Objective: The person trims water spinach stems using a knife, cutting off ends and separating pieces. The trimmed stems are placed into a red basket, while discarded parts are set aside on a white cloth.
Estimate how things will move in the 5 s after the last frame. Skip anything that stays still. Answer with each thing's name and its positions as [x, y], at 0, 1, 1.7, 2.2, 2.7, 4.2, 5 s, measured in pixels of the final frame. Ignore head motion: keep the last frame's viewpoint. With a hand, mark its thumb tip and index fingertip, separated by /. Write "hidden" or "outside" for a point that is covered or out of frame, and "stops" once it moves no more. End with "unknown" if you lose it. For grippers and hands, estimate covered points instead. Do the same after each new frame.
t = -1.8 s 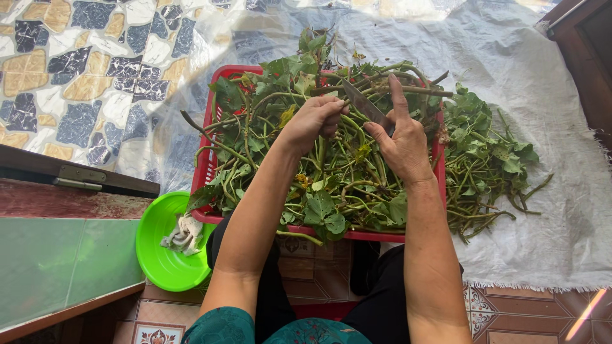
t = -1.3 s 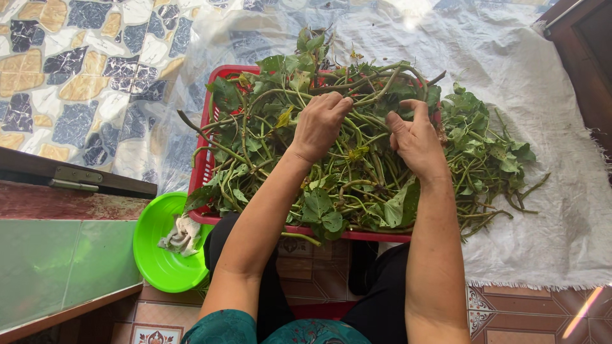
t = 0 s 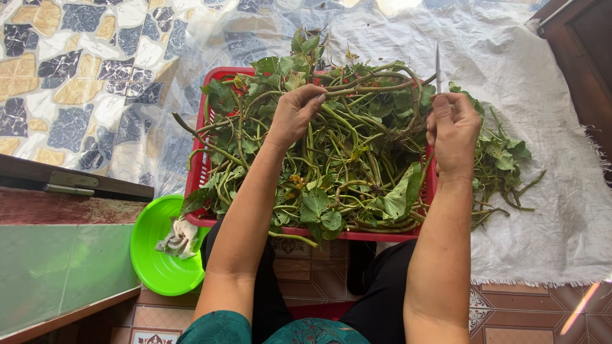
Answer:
small knife with black handle: [438, 94] [390, 140] [425, 134] [361, 118] [407, 95] [423, 103] [366, 120]
long green-brown spinach stem: [327, 93] [357, 118] [335, 100] [341, 104] [366, 127] [346, 116] [350, 115]
left hand: [325, 96]/[327, 92] [341, 125]/[352, 110] [329, 101]/[333, 94] [341, 105]/[347, 105] [363, 141]/[360, 134] [343, 124]/[340, 115] [352, 117]/[360, 123]
right hand: [436, 92]/[432, 97] [382, 124]/[370, 115] [421, 110]/[418, 90] [367, 127]/[387, 92] [407, 97]/[424, 102] [427, 94]/[422, 100] [364, 127]/[382, 111]

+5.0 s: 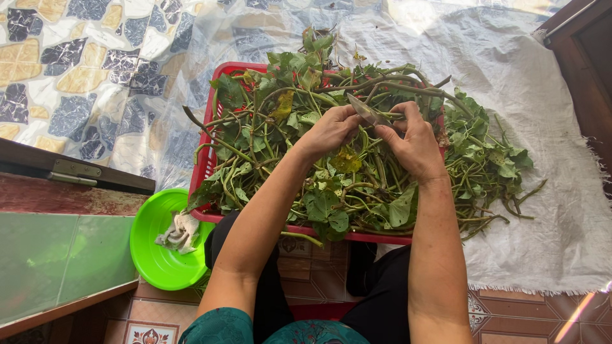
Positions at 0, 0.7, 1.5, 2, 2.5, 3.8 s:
leafy spinach vine with branching stalks: hidden hidden [339, 91] [347, 97] [337, 92] [357, 104]
left hand: [363, 117]/[370, 124] [364, 123]/[365, 116] [340, 99]/[345, 94] [342, 98]/[354, 97] [333, 91]/[339, 93] [350, 99]/[361, 100]
right hand: [376, 128]/[393, 113] [382, 134]/[393, 111] [371, 131]/[384, 106] [361, 141]/[354, 135] [362, 123]/[374, 126] [360, 135]/[362, 135]

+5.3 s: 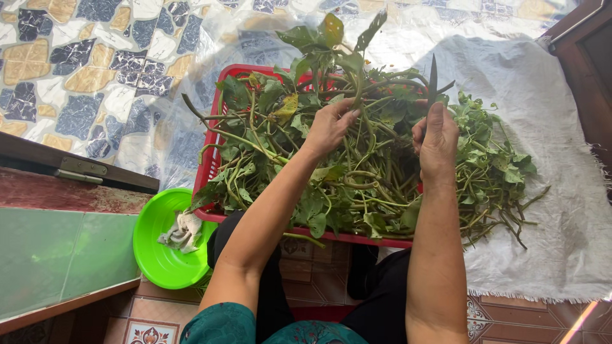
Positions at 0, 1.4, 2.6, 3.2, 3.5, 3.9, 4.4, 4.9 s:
small knife with black handle: [431, 101] hidden [455, 107] [428, 108] [462, 98] [427, 123] [403, 148] [387, 120]
leafy spinach vine with branching stalks: [358, 100] [413, 168] [367, 119] [372, 128] [364, 119] [346, 105] [364, 125] [362, 109]
left hand: [363, 109]/[366, 97] [409, 177]/[424, 176] [363, 127]/[366, 115] [370, 135]/[374, 124] [360, 126]/[367, 119] [341, 102]/[350, 120] [360, 124]/[361, 146] [361, 106]/[367, 112]
right hand: [442, 104]/[417, 106] [432, 111]/[439, 91] [463, 104]/[472, 79] [437, 107]/[423, 97] [457, 99]/[447, 96] [428, 116]/[427, 107] [400, 143]/[389, 126] [394, 129]/[398, 113]

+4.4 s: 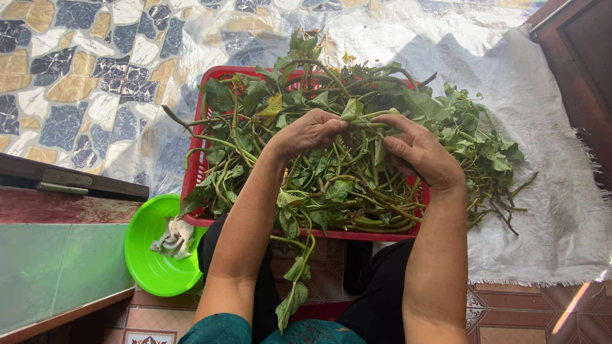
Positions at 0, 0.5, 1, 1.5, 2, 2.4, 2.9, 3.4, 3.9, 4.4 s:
small knife with black handle: [390, 145] [373, 117] [465, 90] [362, 130] [388, 108] [408, 105] [484, 91] [387, 120] [409, 99] [389, 130]
leafy spinach vine with branching stalks: [350, 123] [348, 107] [373, 130] [360, 123] [362, 113] [367, 103] [353, 109] [358, 114] [373, 123] [372, 114]
left hand: [347, 122]/[348, 144] [346, 105]/[354, 110] [367, 138]/[364, 136] [360, 133]/[363, 119] [359, 119]/[356, 116] [363, 105]/[364, 101] [347, 127]/[345, 120] [352, 113]/[361, 109] [366, 134]/[370, 134] [369, 120]/[373, 112]
right hand: [386, 140]/[375, 123] [380, 126]/[383, 110] [463, 93]/[470, 96] [369, 142]/[381, 105] [391, 118]/[406, 107] [411, 120]/[438, 84] [479, 97]/[482, 102] [386, 131]/[409, 82] [406, 106]/[427, 103] [393, 116]/[385, 98]

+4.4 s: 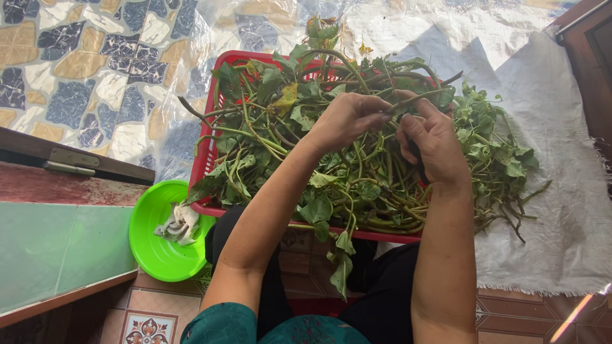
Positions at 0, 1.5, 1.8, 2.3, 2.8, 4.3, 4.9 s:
small knife with black handle: [406, 129] [422, 85] [392, 124] [427, 89] [426, 87] [468, 91] [487, 102]
leafy spinach vine with branching stalks: [389, 111] [373, 105] [354, 101] [370, 110] [371, 111] [388, 127] [385, 112]
left hand: [385, 117]/[390, 109] [366, 117]/[364, 109] [351, 110]/[349, 102] [362, 119]/[361, 114] [362, 120]/[361, 115] [380, 122]/[380, 118] [384, 113]/[387, 109]
right hand: [412, 114]/[404, 96] [411, 94]/[413, 74] [392, 116]/[397, 94] [421, 93]/[423, 76] [419, 91]/[430, 69] [462, 87]/[478, 89] [478, 96]/[509, 92]

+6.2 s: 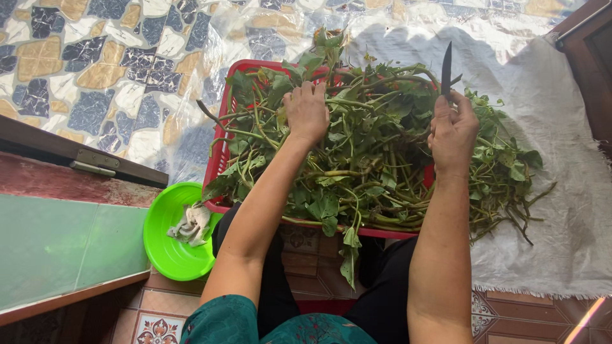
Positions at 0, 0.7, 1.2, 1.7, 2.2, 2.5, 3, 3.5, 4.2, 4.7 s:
small knife with black handle: [445, 94] [445, 90] [377, 126] [388, 115] [377, 125] [396, 111] [391, 111] [388, 121] [408, 104] [461, 101]
thick yellowish-green spinach stem: [330, 101] [372, 145] [363, 117] [361, 108] [368, 116] [356, 113] [355, 112] [343, 96] [354, 109] [361, 119]
left hand: [323, 103]/[321, 84] [364, 154]/[362, 150] [356, 126]/[361, 124] [358, 115]/[355, 109] [371, 130]/[371, 119] [349, 115]/[341, 100] [353, 118]/[349, 111] [344, 100]/[343, 108] [348, 110]/[347, 116] [362, 122]/[357, 122]
right hand: [439, 97]/[439, 93] [439, 95]/[438, 91] [378, 136]/[395, 93] [391, 129]/[405, 91] [379, 134]/[401, 93] [398, 121]/[403, 109] [388, 124]/[394, 94] [388, 125]/[400, 119] [407, 112]/[424, 101] [455, 109]/[490, 87]

